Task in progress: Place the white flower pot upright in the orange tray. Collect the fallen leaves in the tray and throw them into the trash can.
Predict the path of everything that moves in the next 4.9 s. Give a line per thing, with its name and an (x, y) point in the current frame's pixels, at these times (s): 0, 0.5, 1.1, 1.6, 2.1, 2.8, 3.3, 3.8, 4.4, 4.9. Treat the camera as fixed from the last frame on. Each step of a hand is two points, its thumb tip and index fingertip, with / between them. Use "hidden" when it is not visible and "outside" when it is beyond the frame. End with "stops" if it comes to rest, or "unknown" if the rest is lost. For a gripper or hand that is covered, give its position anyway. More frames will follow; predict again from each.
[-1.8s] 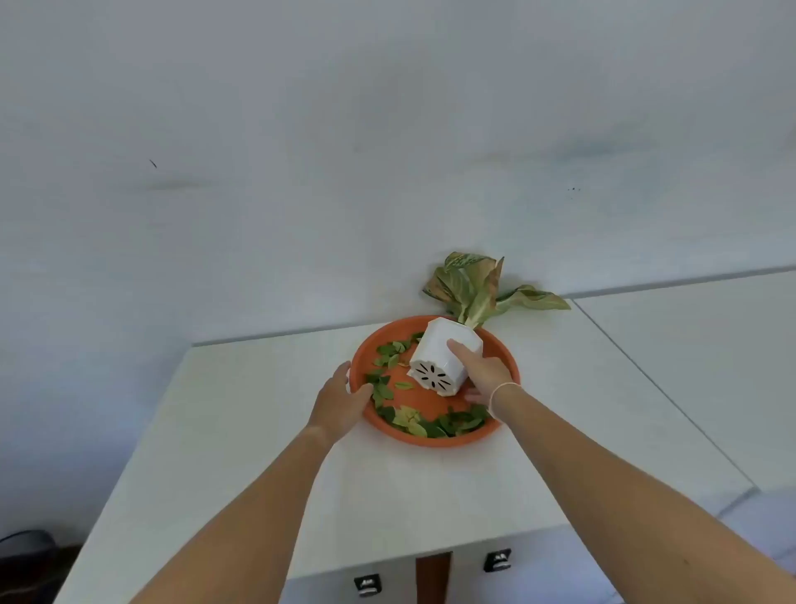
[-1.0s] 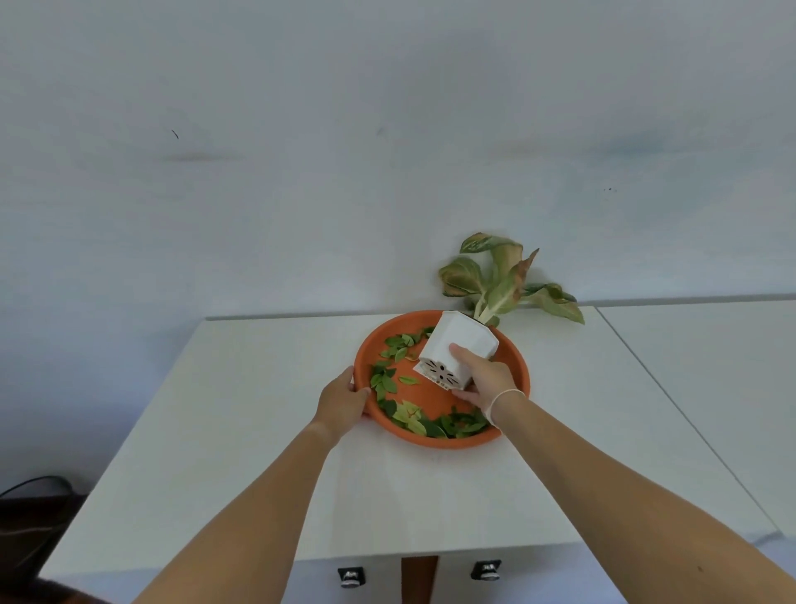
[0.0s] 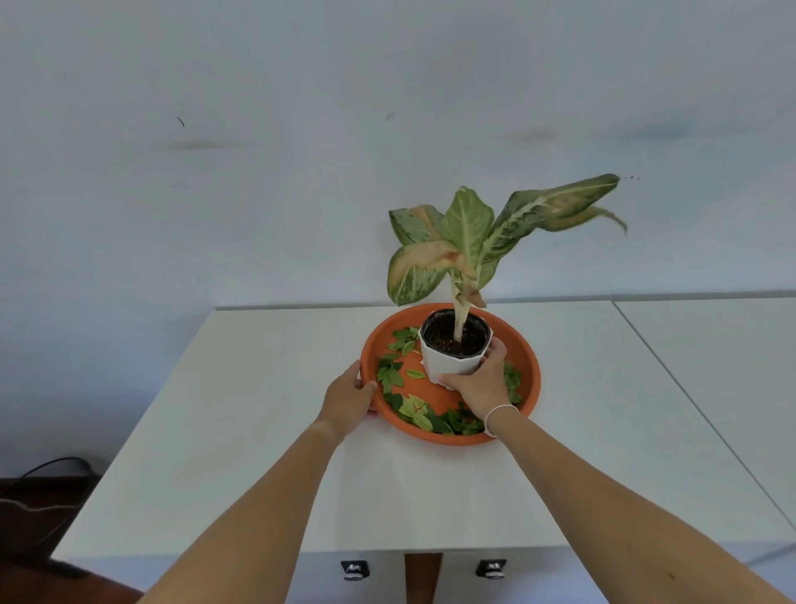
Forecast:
handful of green leaves: (409, 405) (409, 405) (409, 405) (409, 405) (409, 405) (428, 413) (430, 413) (437, 411) (436, 413) (430, 408)
handful of green leaves: (463, 421) (463, 421) (463, 421) (463, 421) (463, 421) (476, 408) (469, 409) (468, 414) (477, 417) (490, 398)
left hand: (374, 380)/(379, 366) (374, 380)/(375, 364) (373, 380)/(374, 364) (374, 380)/(373, 364) (386, 375)/(373, 349) (437, 425)/(403, 354) (434, 422)/(411, 406) (413, 406)/(425, 421) (413, 412)/(435, 422) (410, 394)/(435, 408)
right hand: (434, 379)/(480, 333) (428, 382)/(472, 332) (428, 383)/(469, 333) (435, 390)/(473, 335) (471, 395)/(496, 334) (469, 426)/(486, 355) (474, 422)/(478, 389) (481, 396)/(473, 404) (490, 411)/(469, 415) (486, 406)/(481, 395)

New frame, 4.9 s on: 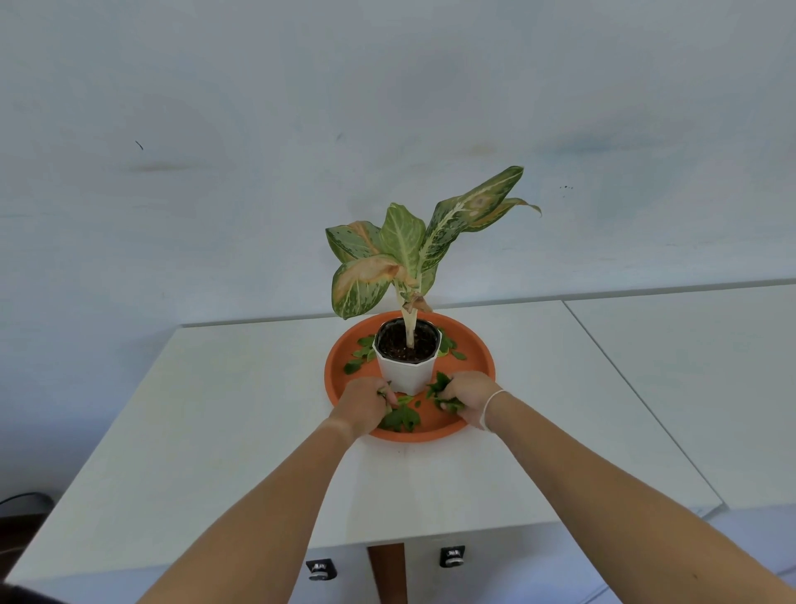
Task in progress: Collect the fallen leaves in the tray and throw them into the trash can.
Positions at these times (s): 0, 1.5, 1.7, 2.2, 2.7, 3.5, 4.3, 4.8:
handful of green leaves: (392, 408) (395, 412) (402, 416) (412, 409) (390, 396) (365, 396) hidden hidden
handful of green leaves: (444, 394) (463, 391) (465, 395) (467, 399) (456, 415) (419, 413) (431, 393) hidden
left hand: (372, 396)/(395, 407) (376, 387)/(391, 386) (404, 384)/(392, 406) (415, 405)/(393, 423) (387, 376)/(380, 394) (367, 389)/(351, 386) (391, 408)/(377, 415) (416, 421)/(396, 420)
right hand: (443, 403)/(437, 392) (452, 362)/(448, 370) (455, 366)/(449, 374) (454, 369)/(446, 378) (429, 388)/(420, 391) (409, 416)/(416, 409) (427, 391)/(438, 411) (476, 377)/(472, 388)

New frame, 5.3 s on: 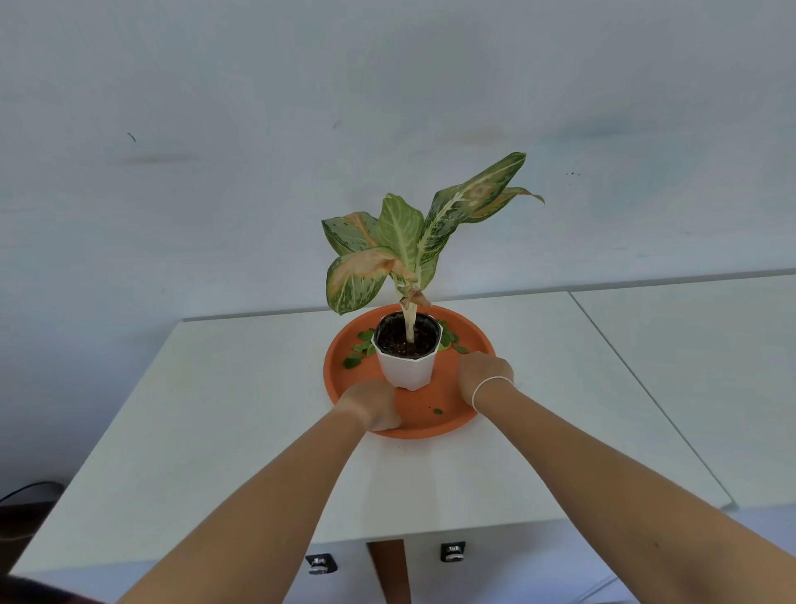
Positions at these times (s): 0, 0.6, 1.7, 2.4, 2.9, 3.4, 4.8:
handful of green leaves: hidden (381, 389) (386, 393) (540, 419) (704, 474) (755, 603) outside
handful of green leaves: hidden (437, 408) (455, 398) (594, 443) outside outside outside
left hand: (393, 412)/(386, 416) (387, 404)/(378, 405) (393, 400)/(380, 399) (552, 426)/(540, 422) (755, 480)/(746, 473) outside outside
right hand: (447, 377)/(459, 384) (442, 407)/(445, 402) (447, 387)/(467, 390) (577, 417)/(594, 431) outside outside outside

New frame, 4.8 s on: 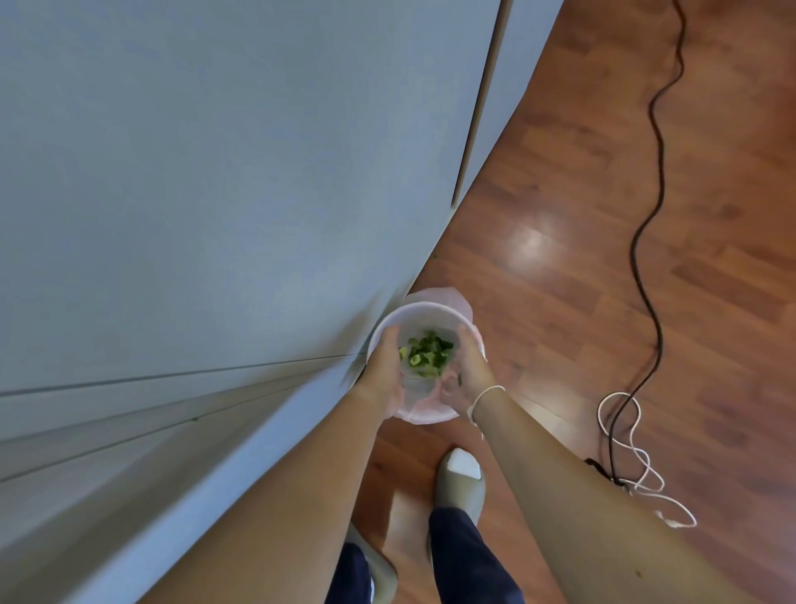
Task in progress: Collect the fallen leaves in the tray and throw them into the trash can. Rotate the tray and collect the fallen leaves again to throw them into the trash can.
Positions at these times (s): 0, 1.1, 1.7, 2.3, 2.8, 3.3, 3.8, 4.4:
left hand: (406, 329)/(417, 340) (406, 365)/(415, 365) (399, 369)/(403, 365) (394, 317)/(405, 325) unknown
right hand: (450, 321)/(458, 335) (453, 346)/(456, 361) (432, 346)/(446, 360) (485, 295)/(474, 313) unknown

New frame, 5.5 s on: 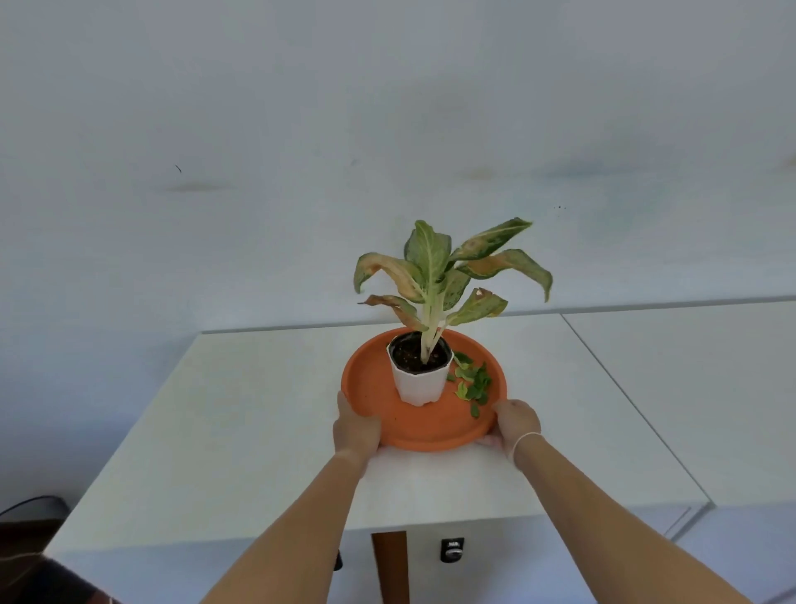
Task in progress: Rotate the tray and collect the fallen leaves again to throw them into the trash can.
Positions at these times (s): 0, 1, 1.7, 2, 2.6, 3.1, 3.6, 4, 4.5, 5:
round orange tray: (424, 389) (409, 398) (413, 381) stops
bunch of small green leaves: (474, 391) (474, 391) (474, 391) (474, 391) (474, 391) (474, 391) (474, 391) (400, 419) (408, 417) (415, 418)
bunch of small green leaves: (463, 367) (463, 367) (463, 367) (463, 367) (463, 367) (463, 367) (463, 367) (455, 401) (438, 386) (435, 392)
left hand: (372, 420)/(356, 388) (342, 406)/(329, 393) (367, 413)/(357, 403) (358, 412)/(365, 397) (362, 408)/(347, 399) (355, 411)/(359, 403) (353, 404)/(355, 398) (390, 399)/(375, 386) (422, 426)/(387, 408) (416, 423)/(419, 408)
right hand: (493, 413)/(485, 411) (484, 393)/(481, 406) (466, 411)/(470, 417) (465, 406)/(466, 414) (456, 419)/(459, 420) (458, 411)/(450, 425) (468, 407)/(466, 434) (447, 390)/(464, 376) (429, 425)/(439, 379) (434, 421)/(428, 409)

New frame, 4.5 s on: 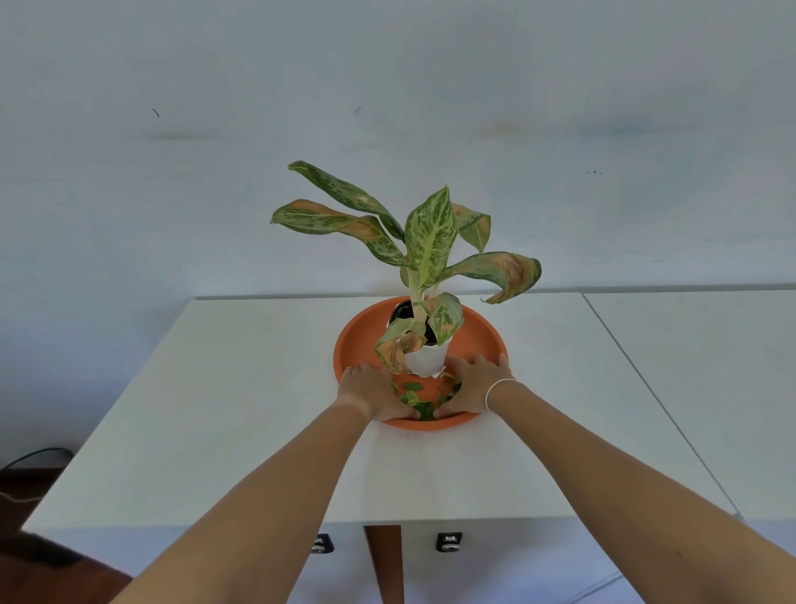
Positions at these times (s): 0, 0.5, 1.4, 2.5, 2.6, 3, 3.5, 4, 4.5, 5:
bunch of small green leaves: (409, 399) (420, 401) (401, 415) (380, 418) (377, 421) (374, 427) (361, 435) (400, 436) hidden hidden
bunch of small green leaves: (444, 394) (438, 399) (464, 393) (472, 399) (472, 402) (446, 381) (432, 409) (433, 411) (454, 381) (440, 413)
left hand: (424, 412)/(388, 388) (417, 408)/(421, 390) (396, 387)/(401, 389) (377, 376)/(374, 376) (377, 368)/(367, 377) (374, 381)/(374, 380) (369, 382)/(372, 383) (378, 373)/(379, 391) (405, 405)/(385, 408) (385, 372)/(381, 393)
right hand: (432, 411)/(445, 360) (438, 405)/(431, 391) (451, 382)/(444, 381) (460, 359)/(470, 378) (453, 372)/(466, 379) (430, 377)/(425, 377) (425, 409)/(413, 383) (430, 404)/(436, 404) (445, 376)/(460, 387) (436, 406)/(450, 398)

